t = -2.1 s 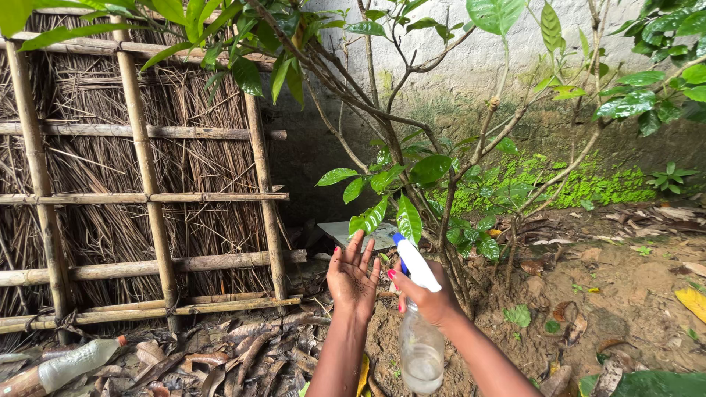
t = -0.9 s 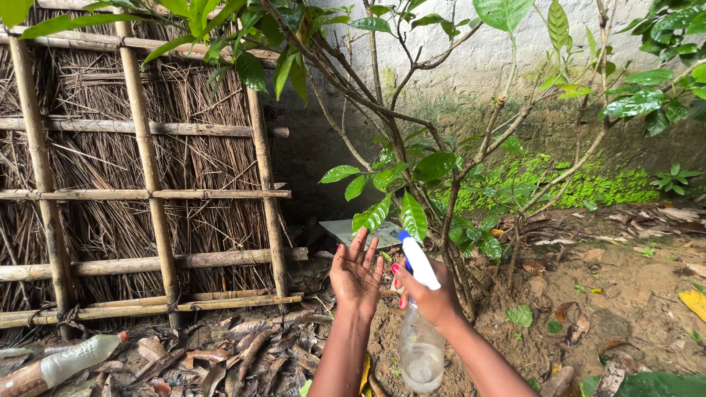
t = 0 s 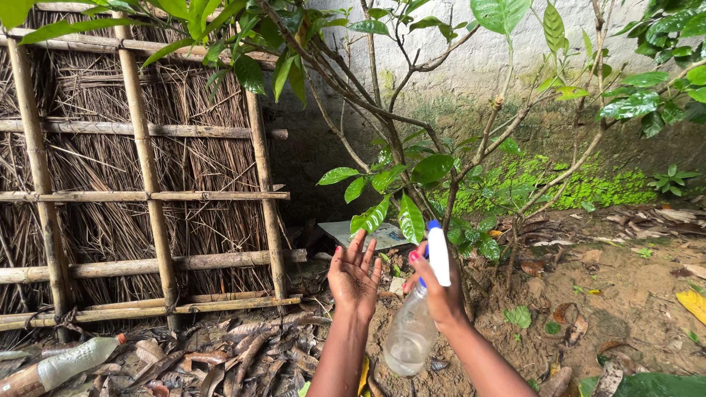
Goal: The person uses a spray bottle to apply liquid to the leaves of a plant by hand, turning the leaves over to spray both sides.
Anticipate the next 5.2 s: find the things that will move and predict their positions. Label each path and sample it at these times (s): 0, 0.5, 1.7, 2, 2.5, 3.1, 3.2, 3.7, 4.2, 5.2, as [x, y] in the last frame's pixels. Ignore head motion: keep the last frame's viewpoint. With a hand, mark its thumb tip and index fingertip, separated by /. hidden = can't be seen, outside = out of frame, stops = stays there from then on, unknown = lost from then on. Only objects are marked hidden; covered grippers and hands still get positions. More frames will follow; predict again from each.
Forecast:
clear spray bottle with white and blue trigger head: [417, 309] [421, 313] [431, 303] [430, 304] [430, 301] [434, 296] [433, 297] [434, 300] [431, 300] [423, 303]
right hand: [414, 257]/[416, 254] [419, 257]/[417, 238] [429, 242]/[431, 239] [421, 247]/[422, 243] [431, 242]/[431, 238] [439, 241]/[441, 237] [432, 244]/[433, 241] [435, 245]/[435, 240] [435, 246]/[436, 249] [421, 254]/[422, 254]

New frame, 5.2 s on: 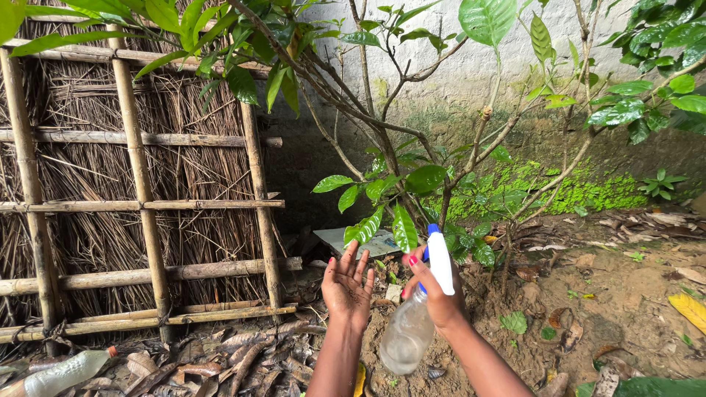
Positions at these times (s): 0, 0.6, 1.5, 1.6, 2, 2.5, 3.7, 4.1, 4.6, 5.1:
clear spray bottle with white and blue trigger head: [416, 310] [416, 312] [418, 312] [416, 313] [414, 315] [415, 315] [422, 309] [425, 305] [433, 302] [427, 305]
right hand: [413, 261]/[414, 261] [413, 260]/[407, 258] [417, 259]/[417, 260] [416, 259]/[417, 258] [407, 263]/[410, 262] [412, 259]/[413, 256] [421, 253]/[421, 248] [428, 250]/[431, 250] [440, 246]/[442, 249] [423, 253]/[422, 249]

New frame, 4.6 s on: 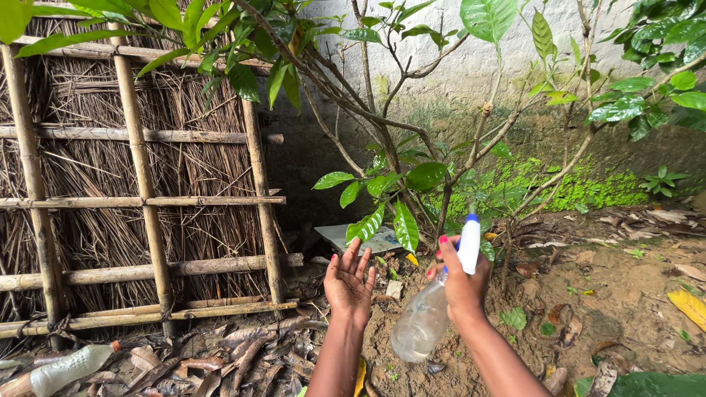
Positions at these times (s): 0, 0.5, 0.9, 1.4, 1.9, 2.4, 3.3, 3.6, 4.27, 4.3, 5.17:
clear spray bottle with white and blue trigger head: [435, 298] [429, 300] [431, 300] [434, 295] [437, 303] [440, 307] [437, 317] [434, 322] [433, 317] stops
right hand: [442, 242]/[443, 245] [425, 249]/[424, 245] [433, 245]/[435, 236] [438, 244]/[441, 243] [433, 247]/[440, 238] [427, 251]/[433, 243] [411, 265]/[421, 261] [411, 263]/[412, 252] [413, 262]/[417, 250] [414, 262]/[417, 250] [421, 256]/[420, 254]

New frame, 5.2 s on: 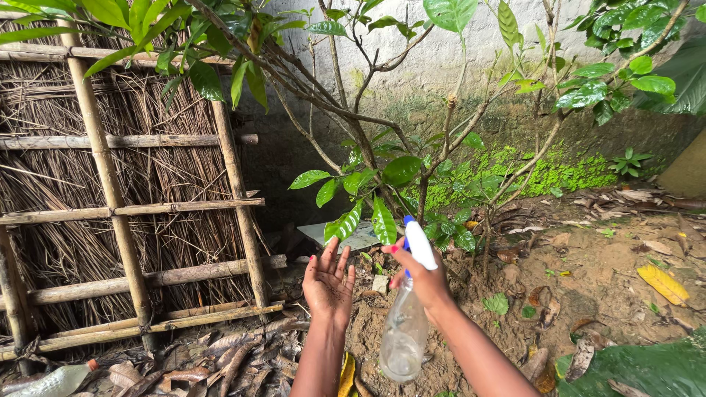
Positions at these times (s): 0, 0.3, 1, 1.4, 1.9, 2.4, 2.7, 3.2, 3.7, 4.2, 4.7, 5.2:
clear spray bottle with white and blue trigger head: [407, 308] [417, 311] [415, 309] [417, 308] [415, 307] [413, 303] [409, 317] [409, 316] [413, 313] [409, 314] [395, 320] [400, 295]
right hand: [396, 250]/[396, 248] [396, 254]/[396, 254] [401, 251]/[404, 253] [401, 250]/[404, 251] [399, 250]/[401, 253] [403, 250]/[407, 249] [383, 258]/[384, 257] [385, 259]/[388, 262] [387, 258]/[391, 259] [375, 266]/[377, 265] [354, 272]/[354, 271] [394, 235]/[395, 234]

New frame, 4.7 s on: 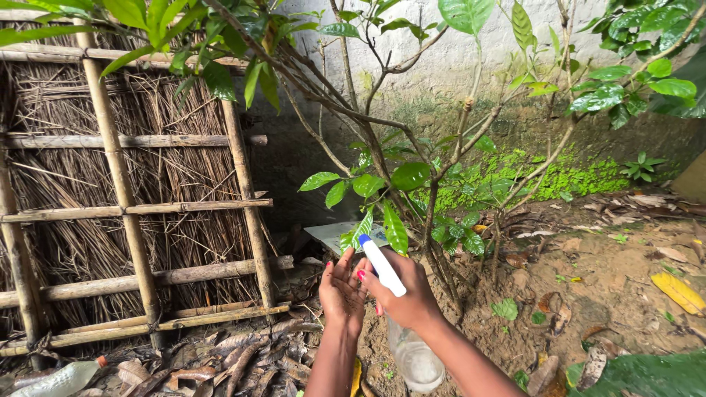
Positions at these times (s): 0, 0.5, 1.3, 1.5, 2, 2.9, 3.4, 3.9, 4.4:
clear spray bottle with white and blue trigger head: [406, 325] [411, 299] [478, 271] [506, 262] [542, 255] [509, 252] [508, 250] [546, 243] [583, 240]
thin shrub branch with green leaves: [513, 94] [513, 94] [513, 94] [513, 94] [513, 94] [499, 98] [517, 111] [497, 105] [473, 103]
left hand: [329, 263]/[352, 249] [327, 262]/[347, 247] [335, 250]/[327, 239] [371, 248]/[356, 240] [519, 172]/[549, 126] [436, 164]/[446, 129] [454, 171]/[466, 136] [521, 141]/[498, 143] [475, 104]/[470, 109]
right hand: [365, 276]/[365, 274] [405, 239]/[407, 238] [487, 213]/[493, 210] [520, 204]/[525, 201] [543, 209]/[555, 200] [504, 207]/[514, 196] [510, 206]/[520, 192] [553, 200]/[566, 193] [573, 206]/[590, 192]

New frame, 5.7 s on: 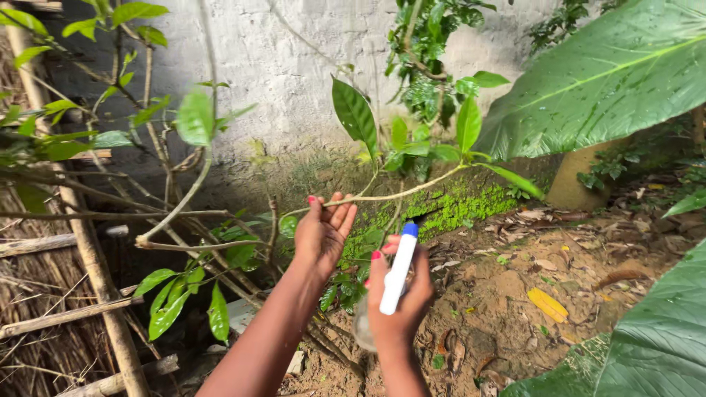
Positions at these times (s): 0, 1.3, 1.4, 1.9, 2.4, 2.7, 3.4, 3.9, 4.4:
clear spray bottle with white and blue trigger head: [377, 298] outside outside outside outside outside outside outside outside
thin shrub branch with green leaves: [392, 195] [179, 311] [161, 332] [163, 359] [154, 374] [154, 357] [164, 326] [172, 329] [174, 338]
left hand: [311, 200]/[322, 201] [219, 256]/[239, 249] [194, 275]/[229, 259] [187, 315]/[205, 302] [142, 350]/[201, 345] [122, 346]/[202, 347] [30, 365]/[158, 330] [37, 375]/[162, 337] [52, 377]/[165, 343]
right hand: [377, 257]/[388, 250] outside/[195, 322] [232, 371]/[210, 308] [208, 331]/[213, 318] [227, 325]/[220, 290] [220, 331]/[229, 284] [178, 368]/[188, 359] [197, 370]/[207, 366] [187, 378]/[188, 348]

